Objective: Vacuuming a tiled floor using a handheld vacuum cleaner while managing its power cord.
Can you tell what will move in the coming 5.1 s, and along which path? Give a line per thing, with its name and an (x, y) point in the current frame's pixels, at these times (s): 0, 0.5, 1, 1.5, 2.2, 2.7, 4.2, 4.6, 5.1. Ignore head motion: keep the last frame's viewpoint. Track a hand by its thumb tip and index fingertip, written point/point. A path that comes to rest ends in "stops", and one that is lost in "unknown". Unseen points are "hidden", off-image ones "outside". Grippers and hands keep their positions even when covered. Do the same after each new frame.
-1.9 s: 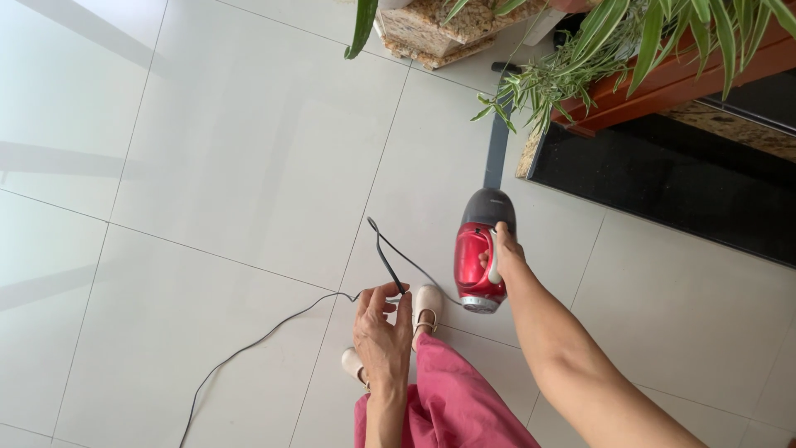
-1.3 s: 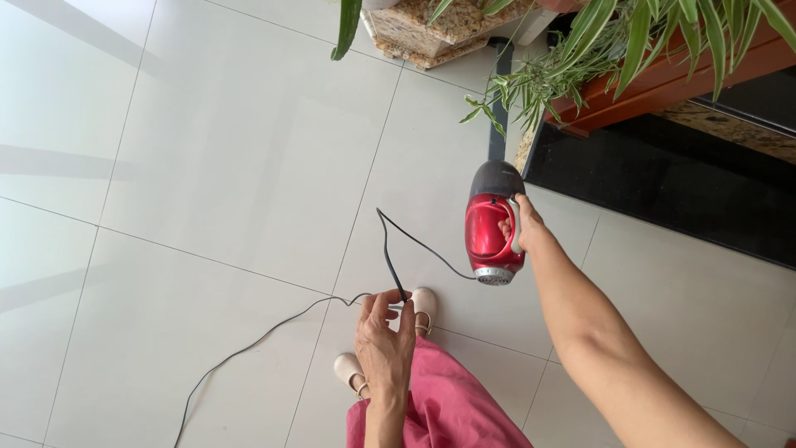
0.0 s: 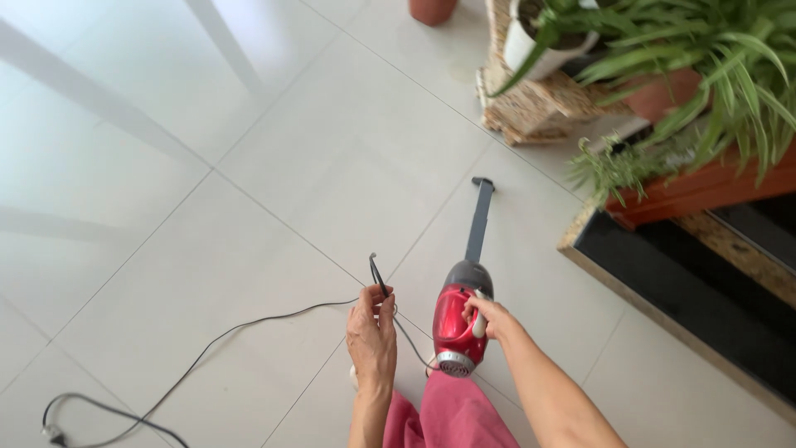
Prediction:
red and grey handheld vacuum cleaner: (464, 302) (398, 328) (387, 286) (415, 298) (415, 280) (416, 254) (307, 222) (257, 207) (177, 191)
black power cord: (383, 290) (234, 362) (94, 431) (33, 427) (26, 397) (29, 394) outside outside outside
left hand: (389, 296)/(387, 294) (240, 373)/(238, 354) outside/(102, 418) (20, 443)/(42, 419) (25, 410)/(34, 390) (24, 405)/(33, 388) outside outside outside
right hand: (465, 302)/(468, 304) (404, 324)/(408, 324) (394, 275)/(397, 275) (421, 298)/(425, 296) (427, 284)/(433, 278) (424, 261)/(426, 255) (322, 221)/(323, 212) (273, 212)/(278, 202) (179, 176)/(191, 186)

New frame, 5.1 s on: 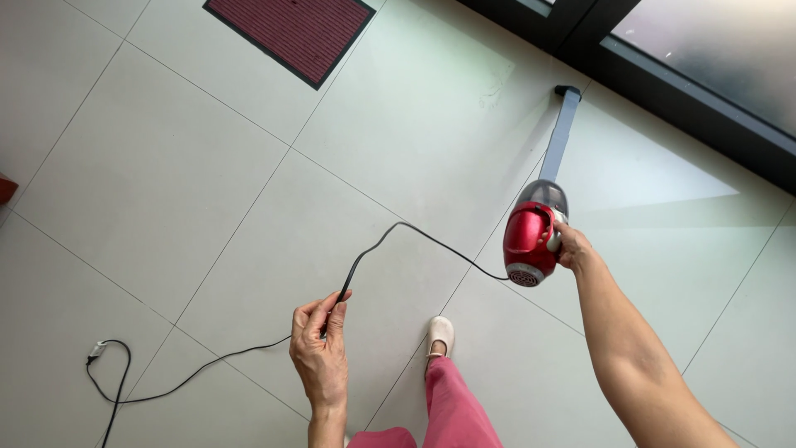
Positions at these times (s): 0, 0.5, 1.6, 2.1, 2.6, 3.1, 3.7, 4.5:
red and grey handheld vacuum cleaner: (537, 218) (522, 287) (503, 354) (497, 352) (499, 358) (490, 378) (507, 408) (498, 403)
black power cord: (341, 296) (390, 267) (499, 228) (491, 190) (492, 197) (523, 208) (536, 213) (547, 233)
left hand: (341, 303)/(343, 293) (393, 271)/(394, 261) (502, 234)/(508, 227) (491, 195)/(494, 191) (491, 203)/(492, 202) (522, 212)/(524, 209) (534, 216)/(536, 215) (544, 234)/(547, 233)
right hand: (554, 218)/(545, 227) (536, 291)/(524, 293) (519, 355)/(509, 366) (509, 359)/(498, 372) (513, 372)/(498, 382) (501, 391)/(490, 402) (517, 423)/(505, 438) (510, 421)/(494, 432)

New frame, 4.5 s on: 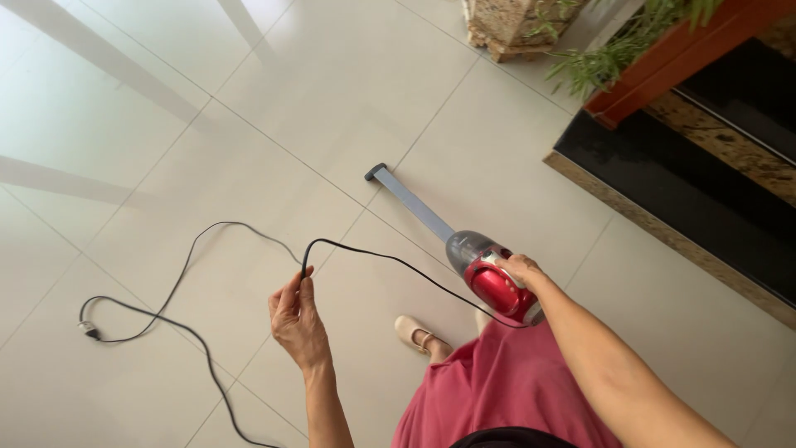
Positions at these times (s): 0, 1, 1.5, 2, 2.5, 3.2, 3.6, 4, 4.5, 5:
red and grey handheld vacuum cleaner: (479, 264) (610, 326) (558, 293) (506, 202) (512, 240) (536, 276) (491, 282) (443, 295) (419, 343) (426, 385)
black power cord: (303, 273) (506, 251) (435, 255) (353, 279) (359, 267) (334, 344) outside outside outside outside
left hand: (304, 280)/(304, 270) (505, 257)/(506, 248) (438, 260)/(438, 252) (361, 280)/(361, 274) (363, 268)/(359, 262) (337, 346)/(336, 335) outside outside outside (411, 440)/(404, 428)
right hand: (496, 260)/(501, 277) (623, 325)/(639, 340) (572, 281)/(575, 305) (516, 187)/(519, 207) (519, 222)/(527, 240) (541, 266)/(560, 280) (489, 267)/(506, 279) (438, 277)/(452, 287) (412, 323)/(427, 332) (406, 366)/(423, 385)

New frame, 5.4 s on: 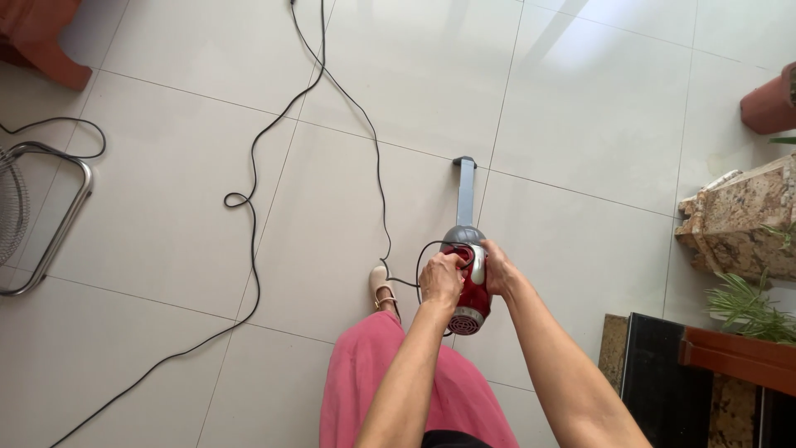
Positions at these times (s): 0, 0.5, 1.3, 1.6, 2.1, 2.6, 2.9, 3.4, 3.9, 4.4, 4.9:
red and grey handheld vacuum cleaner: (464, 264) (486, 249) (478, 247) (479, 246) (482, 244) (520, 312) (533, 369) (537, 394) (566, 312) (581, 268) (569, 292)
black power cord: (423, 276) (406, 232) (280, 203) (378, 175) (440, 234) (503, 213) (527, 226) (575, 267) (579, 252) (534, 273) (521, 300)
left hand: (459, 272)/(462, 263) (400, 232)/(404, 227) (330, 203)/(292, 192) (393, 202)/(339, 159) (482, 254)/(496, 231) (505, 215)/(496, 218) (535, 224)/(521, 228) (579, 266)/(573, 275) (594, 261)/(590, 257) (586, 266)/(579, 266) (585, 298)/(566, 292)
right hand: (475, 246)/(463, 257) (489, 241)/(489, 243) (477, 240)/(479, 242) (477, 239)/(480, 241) (484, 244)/(481, 252) (547, 314)/(530, 319) (564, 374)/(542, 377) (558, 397)/(536, 405) (565, 319)/(558, 322) (587, 273)/(577, 275) (571, 301)/(563, 300)

